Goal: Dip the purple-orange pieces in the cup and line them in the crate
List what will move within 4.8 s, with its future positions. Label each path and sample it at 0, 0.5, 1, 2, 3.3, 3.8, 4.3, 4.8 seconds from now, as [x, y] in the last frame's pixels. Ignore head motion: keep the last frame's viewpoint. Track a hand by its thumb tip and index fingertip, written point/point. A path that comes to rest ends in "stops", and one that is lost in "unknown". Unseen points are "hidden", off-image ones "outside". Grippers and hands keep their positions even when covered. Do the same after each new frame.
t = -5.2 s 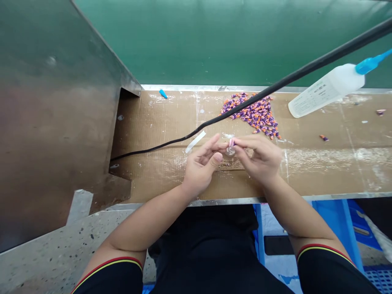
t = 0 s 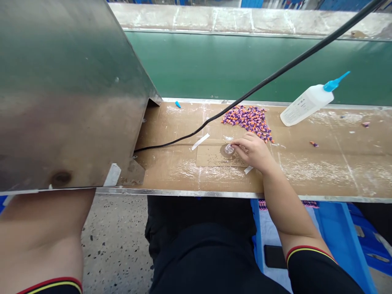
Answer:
purple-orange piece: [231, 145] [232, 142] [234, 143] [231, 141] [228, 142] [229, 144] [232, 141] [277, 162]
small pink piece: hidden [119, 208] [223, 138] [224, 140] [225, 141] [227, 142] [229, 141] [274, 163]
right hand: [232, 145]/[228, 147] [234, 142]/[232, 144] [235, 143]/[235, 143] [232, 141]/[233, 142] [228, 145]/[226, 145] [229, 147]/[229, 148] [233, 144]/[232, 141] [279, 164]/[274, 160]

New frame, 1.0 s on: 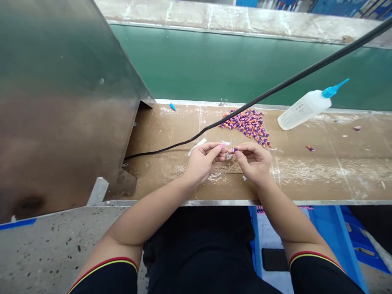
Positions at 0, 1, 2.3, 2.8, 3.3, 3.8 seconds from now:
purple-orange piece: [233, 151] [230, 149] [228, 150] [229, 152] [232, 149] [275, 168]
small pink piece: [222, 146] [223, 148] [225, 149] [227, 151] [229, 149] [272, 168]
left hand: [228, 146]/[225, 147] [227, 148]/[224, 150] [225, 154]/[228, 152] [226, 158]/[231, 154] [226, 159]/[231, 150] [222, 157]/[228, 155]
right hand: [235, 152]/[235, 151] [232, 150]/[233, 151] [227, 153]/[226, 153] [229, 155]/[229, 157] [233, 152]/[232, 149] [278, 169]/[273, 165]

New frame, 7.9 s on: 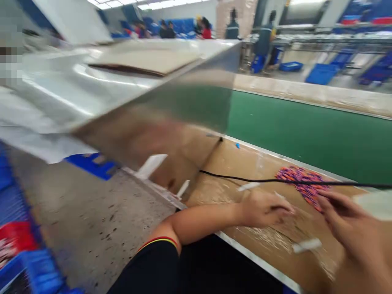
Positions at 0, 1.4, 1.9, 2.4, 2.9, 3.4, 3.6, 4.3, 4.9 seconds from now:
purple-orange piece: hidden [288, 203] [290, 200] [292, 201] [285, 198] [285, 198] [286, 199] [292, 199] [341, 251]
small pink piece: hidden [280, 194] [280, 193] [281, 197] [279, 193] [283, 196] [283, 197] [290, 198] [336, 248]
left hand: [294, 222]/[295, 222] [283, 193]/[279, 196] [282, 196]/[283, 197] [286, 199]/[284, 200] [286, 195]/[281, 195] [286, 198]/[284, 198] [286, 199]/[285, 200] [286, 207]/[291, 198] [282, 201]/[285, 198]

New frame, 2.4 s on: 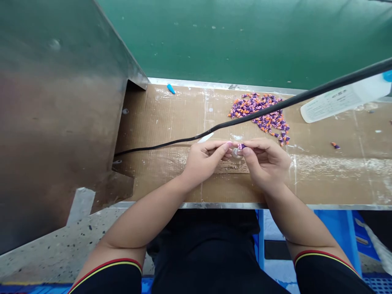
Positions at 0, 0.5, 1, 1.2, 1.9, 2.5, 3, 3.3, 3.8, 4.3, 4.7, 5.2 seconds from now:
purple-orange piece: [241, 147] [234, 145] [234, 146] [235, 146] [241, 145] [284, 162] [358, 195] [355, 227] [266, 221] [240, 226] [270, 198] [243, 150]
small pink piece: [230, 145] [226, 144] [231, 145] [232, 146] [238, 145] [281, 161] [275, 175] [270, 188] [257, 219] [234, 216] [215, 214] [209, 182]
left hand: [235, 146]/[235, 146] [233, 143]/[230, 144] [234, 147]/[233, 146] [234, 149]/[234, 149] [236, 157]/[240, 143] [231, 151]/[235, 144] [190, 208]/[198, 214] unknown
right hand: [242, 149]/[240, 147] [235, 150]/[234, 149] [234, 149]/[234, 149] [233, 150]/[232, 151] [240, 147]/[240, 145] [289, 164]/[280, 161] [358, 191]/[355, 192] [365, 225]/[359, 225] [261, 226]/[254, 215] [241, 226]/[235, 230] [270, 200]/[267, 197] [246, 150]/[242, 152]

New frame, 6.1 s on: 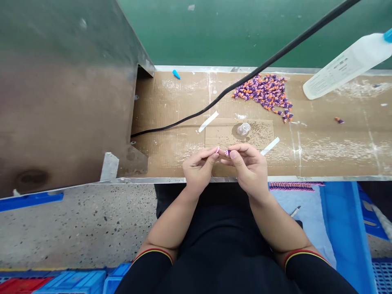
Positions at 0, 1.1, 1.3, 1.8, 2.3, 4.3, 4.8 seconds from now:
purple-orange piece: [226, 153] [220, 161] [221, 162] [221, 163] [292, 150] [317, 187] [315, 187]
small pink piece: [217, 150] [218, 160] [219, 160] [219, 161] [289, 149] hidden hidden
left hand: [219, 153]/[217, 149] [218, 164]/[218, 161] [218, 167]/[219, 161] [218, 167]/[219, 162] [206, 160]/[209, 150] [214, 161]/[215, 160] [214, 161]/[217, 159]
right hand: [231, 151]/[227, 151] [223, 165]/[219, 162] [223, 165]/[220, 163] [224, 166]/[221, 165] [292, 152]/[285, 152] [311, 181]/[315, 181] [308, 185]/[312, 188]

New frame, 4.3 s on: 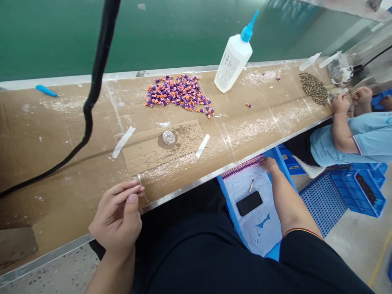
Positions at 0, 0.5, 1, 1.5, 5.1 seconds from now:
left hand: [139, 191]/[140, 190] [140, 192]/[141, 189] [139, 191]/[140, 187] [140, 192]/[141, 187] [71, 246]/[51, 249]
right hand: [255, 158]/[257, 157] [254, 161]/[257, 162] [254, 161]/[257, 162] [254, 162]/[257, 161] [170, 133]/[168, 137]

